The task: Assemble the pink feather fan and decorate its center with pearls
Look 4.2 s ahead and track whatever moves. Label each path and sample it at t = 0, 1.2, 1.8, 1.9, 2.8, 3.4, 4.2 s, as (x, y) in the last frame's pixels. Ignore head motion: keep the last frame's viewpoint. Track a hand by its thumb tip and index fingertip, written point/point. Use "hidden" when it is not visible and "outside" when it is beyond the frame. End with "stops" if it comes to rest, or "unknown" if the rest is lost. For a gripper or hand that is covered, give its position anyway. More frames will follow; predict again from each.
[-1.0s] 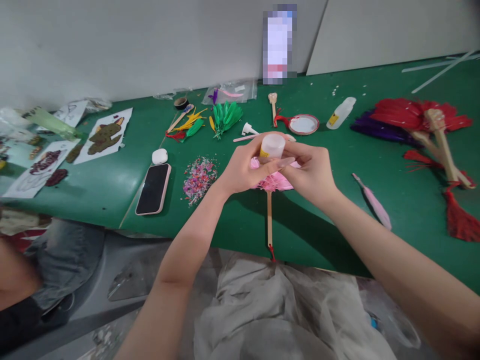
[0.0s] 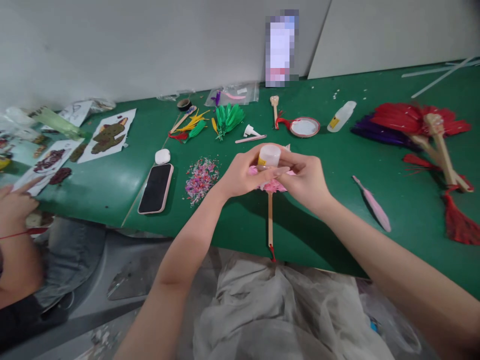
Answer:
white glue bottle with yellow label: (269, 157) (281, 154) (273, 148) (277, 147) (271, 155) (314, 141) (331, 140)
left hand: (284, 175)/(283, 151) (297, 171)/(297, 147) (290, 163)/(287, 141) (294, 161)/(292, 139) (287, 168)/(287, 136) (267, 144)/(269, 144) (254, 141)/(256, 146)
right hand: (268, 170)/(259, 159) (282, 165)/(271, 159) (271, 157)/(262, 152) (275, 157)/(267, 150) (267, 167)/(261, 156) (326, 127)/(305, 129) (350, 114)/(332, 132)

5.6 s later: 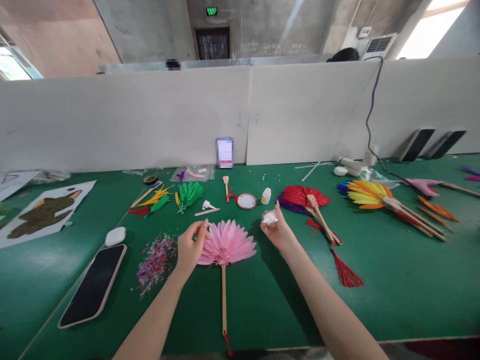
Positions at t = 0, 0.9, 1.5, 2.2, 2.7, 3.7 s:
white glue bottle with yellow label: (270, 218) (262, 206) (274, 212) (269, 214) stops
single pink feather: (297, 268) (297, 268) (297, 268) (297, 268) (285, 257) (298, 220)
right hand: (275, 201)/(270, 212) (268, 206)/(264, 205) (266, 216)/(271, 210) (276, 232)/(288, 227) (284, 257)/(286, 265) (290, 217)/(296, 229)

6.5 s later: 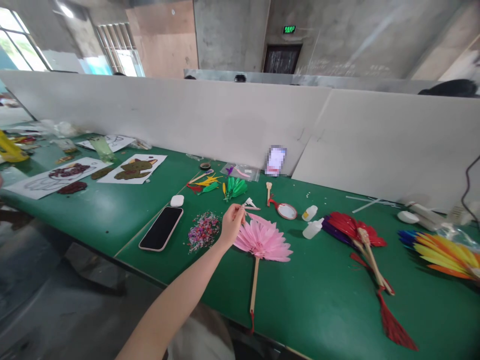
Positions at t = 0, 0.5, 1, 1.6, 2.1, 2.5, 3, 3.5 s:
single pink feather: hidden hidden hidden hidden (281, 251) (280, 250) (277, 247) (251, 247)
left hand: (245, 206)/(244, 214) (246, 206)/(244, 215) (248, 208)/(245, 213) (251, 209)/(250, 215) (269, 226)/(265, 229) (267, 222)/(264, 226) (267, 221)/(262, 225) (264, 222)/(268, 218)

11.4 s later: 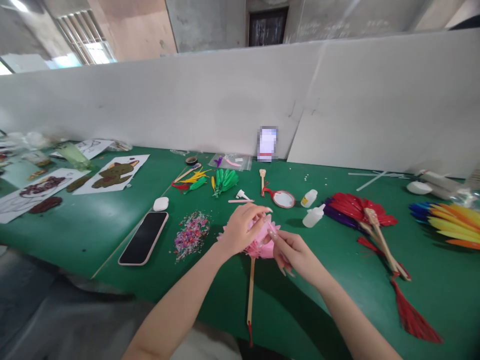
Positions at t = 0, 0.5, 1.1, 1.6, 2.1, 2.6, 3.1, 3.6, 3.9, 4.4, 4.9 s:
left hand: (266, 218)/(271, 210) (264, 214)/(268, 214) (268, 218)/(267, 216) (262, 214)/(265, 219) (262, 213)/(265, 222) (261, 213)/(265, 220) (256, 206)/(261, 219) (272, 221)/(269, 219) (267, 218)/(267, 220) (269, 218)/(268, 220) (266, 215)/(267, 220)
right hand: (269, 232)/(266, 246) (272, 232)/(269, 246) (278, 233)/(273, 233) (279, 234)/(274, 233) (280, 233)/(275, 232) (281, 233)/(275, 230) (281, 233)/(275, 232) (279, 227)/(275, 243) stops

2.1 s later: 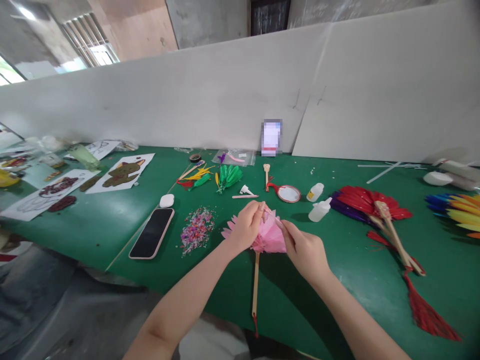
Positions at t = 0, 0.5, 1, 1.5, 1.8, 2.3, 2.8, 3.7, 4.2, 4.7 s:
left hand: (265, 208)/(269, 217) (264, 208)/(268, 215) (258, 200)/(264, 214) (275, 215)/(273, 213) (270, 212)/(271, 215) (272, 212)/(271, 214) (269, 210)/(270, 214) (268, 212)/(271, 216) (264, 209)/(271, 216) (272, 215)/(271, 218)
right hand: (283, 227)/(279, 226) (285, 227)/(279, 225) (284, 228)/(279, 226) (282, 221)/(279, 238) (282, 221)/(282, 240) (282, 221)/(281, 240) (282, 220)/(281, 240) (285, 220)/(290, 241) (284, 223)/(290, 242) (284, 220)/(281, 234)

